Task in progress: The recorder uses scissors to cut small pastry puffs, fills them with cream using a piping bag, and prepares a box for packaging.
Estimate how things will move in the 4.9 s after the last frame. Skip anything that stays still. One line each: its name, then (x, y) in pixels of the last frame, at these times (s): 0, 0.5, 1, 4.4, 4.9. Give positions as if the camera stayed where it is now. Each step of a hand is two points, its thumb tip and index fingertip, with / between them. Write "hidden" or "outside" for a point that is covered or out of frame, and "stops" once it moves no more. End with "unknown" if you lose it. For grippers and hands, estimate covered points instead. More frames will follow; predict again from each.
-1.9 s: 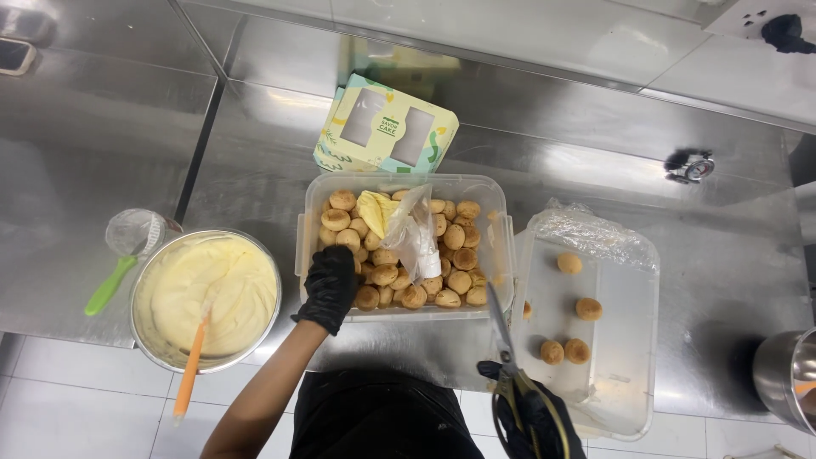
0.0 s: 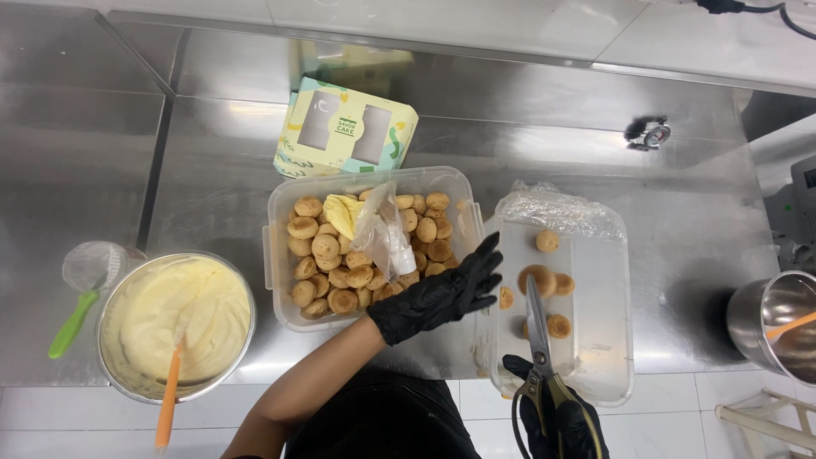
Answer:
piping bag of yellow cream: (361, 222) (361, 222) (361, 222) (198, 194) (204, 209)
small white bottle: (402, 255) (402, 255) (402, 255) (402, 255) (437, 246)
pastry puff: hidden hidden (404, 282) (564, 276) (564, 276)
left hand: (462, 260)/(481, 240) (399, 311)/(399, 286) (399, 267)/(427, 257) (233, 204)/(182, 178) (449, 260)/(436, 223)

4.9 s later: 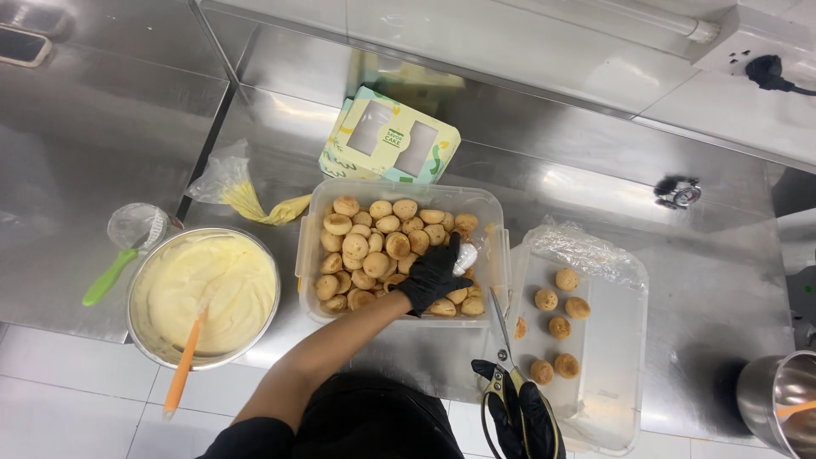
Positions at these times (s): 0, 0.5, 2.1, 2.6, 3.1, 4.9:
gold-handled scissors: hidden hidden (466, 370) hidden hidden (523, 388)
small white bottle: (464, 259) (337, 142) (297, 186) stops
pastry puff: hidden hidden (458, 298) (565, 339) (554, 294) (554, 294)
pastry puff: hidden hidden hidden hidden (420, 243) (566, 368)
left hand: (469, 277)/(460, 239) (364, 155)/(335, 125) (456, 320)/(468, 269) (529, 365)/(536, 284) (418, 259)/(416, 235) (435, 253)/(432, 224)

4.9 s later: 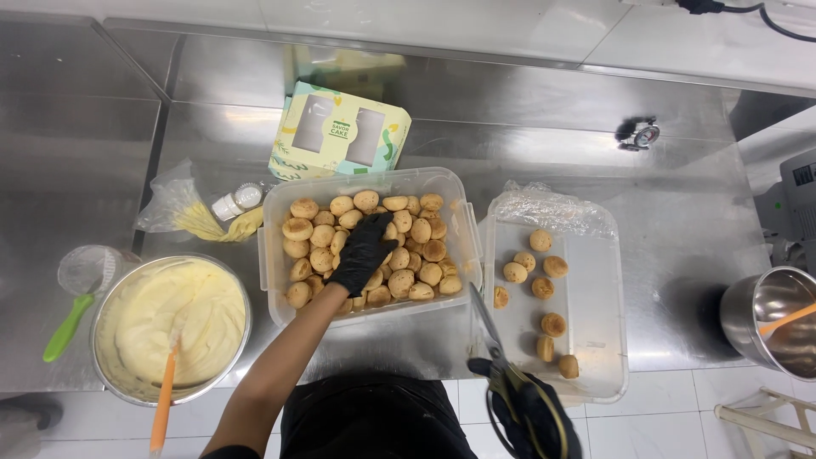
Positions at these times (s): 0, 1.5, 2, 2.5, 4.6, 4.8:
gold-handled scissors: (500, 362) hidden hidden (454, 338) hidden (455, 333)
pastry puff: (389, 231) (521, 303) (558, 333) stops
pastry puff: hidden hidden hidden (392, 216) (550, 295) (550, 295)
left hand: (396, 242)/(389, 214) (498, 323)/(497, 257) (370, 214)/(357, 184) (396, 212)/(397, 202) (417, 256)/(423, 210) (412, 271)/(422, 224)

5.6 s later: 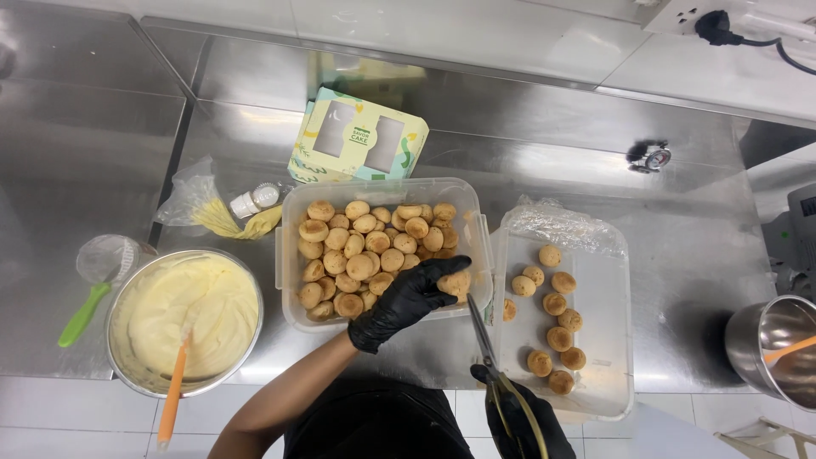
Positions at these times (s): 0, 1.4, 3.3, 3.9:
gold-handled scissors: (492, 370) (461, 351) hidden (451, 354)
pastry puff: (454, 282) (546, 317) stops
pastry puff: hidden (430, 259) (413, 244) (431, 280)
left hand: (459, 306)/(472, 270) (420, 222)/(454, 245) (404, 240)/(422, 234) (431, 266)/(446, 278)
right hand: (501, 394)/(484, 382) (496, 374)/(452, 375) unknown

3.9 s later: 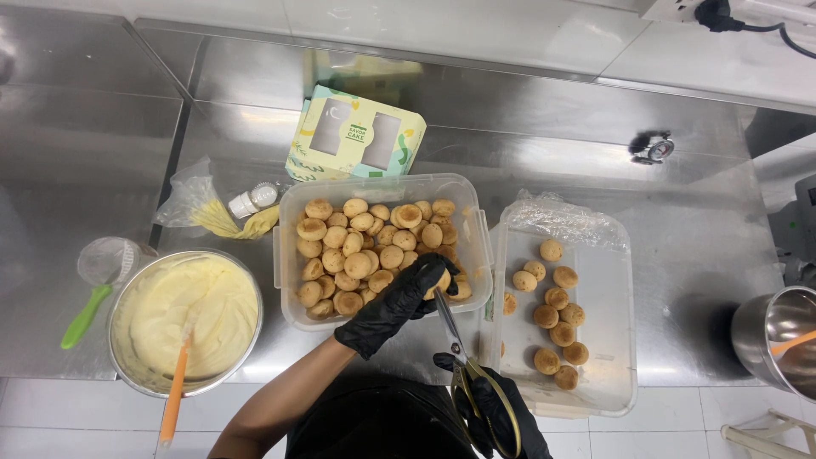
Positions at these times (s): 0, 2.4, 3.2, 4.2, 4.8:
gold-handled scissors: (459, 356) hidden (545, 391) (469, 357) (474, 363)
pastry puff: (437, 282) (528, 304) stops
pastry puff: hidden (475, 297) (558, 286) stops
pastry puff: hidden hidden (447, 229) (482, 244) (522, 246)
left hand: (437, 268)/(452, 280) (470, 314)/(487, 281) (443, 257)/(443, 251) (450, 260)/(473, 266) (455, 266)/(484, 282)

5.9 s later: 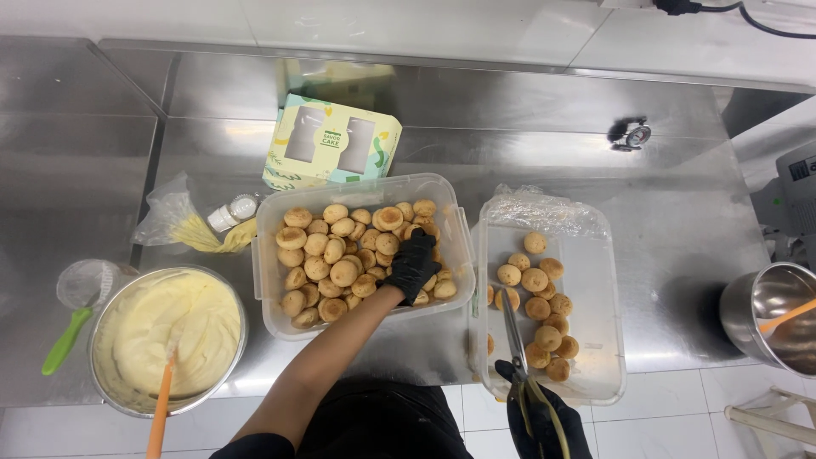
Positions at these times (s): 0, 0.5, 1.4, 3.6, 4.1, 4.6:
gold-handled scissors: hidden (473, 357) (453, 353) hidden hidden hidden
pastry puff: hidden (433, 257) (440, 286) hidden (503, 299) (503, 299)
pastry puff: hidden hidden hidden hidden (432, 256) (428, 286)
left hand: (437, 266)/(434, 242) (424, 243)/(448, 243) (436, 281)/(455, 290) (434, 294)/(441, 263) (438, 276)/(444, 250) (421, 296)/(452, 268)

